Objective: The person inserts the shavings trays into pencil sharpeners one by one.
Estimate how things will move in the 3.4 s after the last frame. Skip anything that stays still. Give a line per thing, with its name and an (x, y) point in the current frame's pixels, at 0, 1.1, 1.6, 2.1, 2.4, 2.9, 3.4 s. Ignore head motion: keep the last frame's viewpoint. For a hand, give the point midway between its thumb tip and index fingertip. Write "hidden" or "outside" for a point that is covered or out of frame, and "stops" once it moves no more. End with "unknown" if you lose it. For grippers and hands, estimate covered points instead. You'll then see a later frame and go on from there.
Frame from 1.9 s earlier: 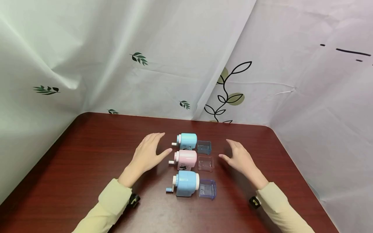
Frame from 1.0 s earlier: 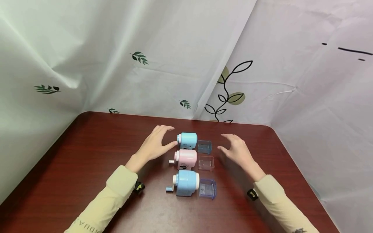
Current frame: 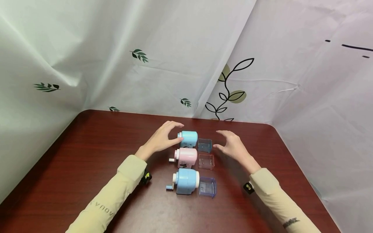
left hand: (180, 133) (184, 136) (185, 138) (188, 139) stops
right hand: (214, 139) (209, 143) (207, 145) stops

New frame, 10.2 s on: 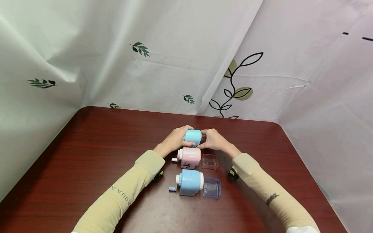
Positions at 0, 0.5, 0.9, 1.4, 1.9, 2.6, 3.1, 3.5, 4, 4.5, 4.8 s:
left hand: (192, 138) (192, 138) (192, 138) (192, 138) (192, 138) (192, 138) (193, 134) (188, 131) (186, 133) (187, 139) (188, 143)
right hand: (194, 143) (194, 143) (193, 143) (193, 143) (193, 142) (193, 142) (195, 141) (199, 142) (203, 140) (207, 143) (211, 147)

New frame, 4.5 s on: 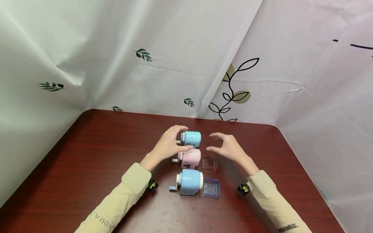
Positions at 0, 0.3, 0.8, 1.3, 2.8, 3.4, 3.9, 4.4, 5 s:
left hand: (187, 139) (189, 144) (189, 150) (189, 154) (192, 157) stops
right hand: (207, 143) (210, 148) (211, 155) (210, 159) (210, 164) stops

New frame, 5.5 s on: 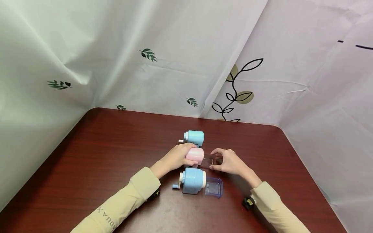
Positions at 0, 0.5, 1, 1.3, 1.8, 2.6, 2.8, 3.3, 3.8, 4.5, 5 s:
clear pink shavings tray: (207, 162) (206, 162) (205, 162) (204, 162) (203, 163) (201, 164) stops
right hand: (208, 163) (206, 164) (205, 163) (204, 163) (201, 163) (199, 163) stops

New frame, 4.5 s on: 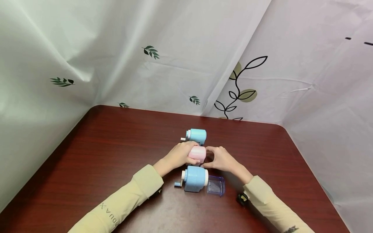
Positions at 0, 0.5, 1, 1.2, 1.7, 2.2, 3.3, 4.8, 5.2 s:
right hand: (199, 161) (200, 162) (199, 162) (199, 162) (198, 162) (196, 161) (197, 161) (199, 158) (208, 156)

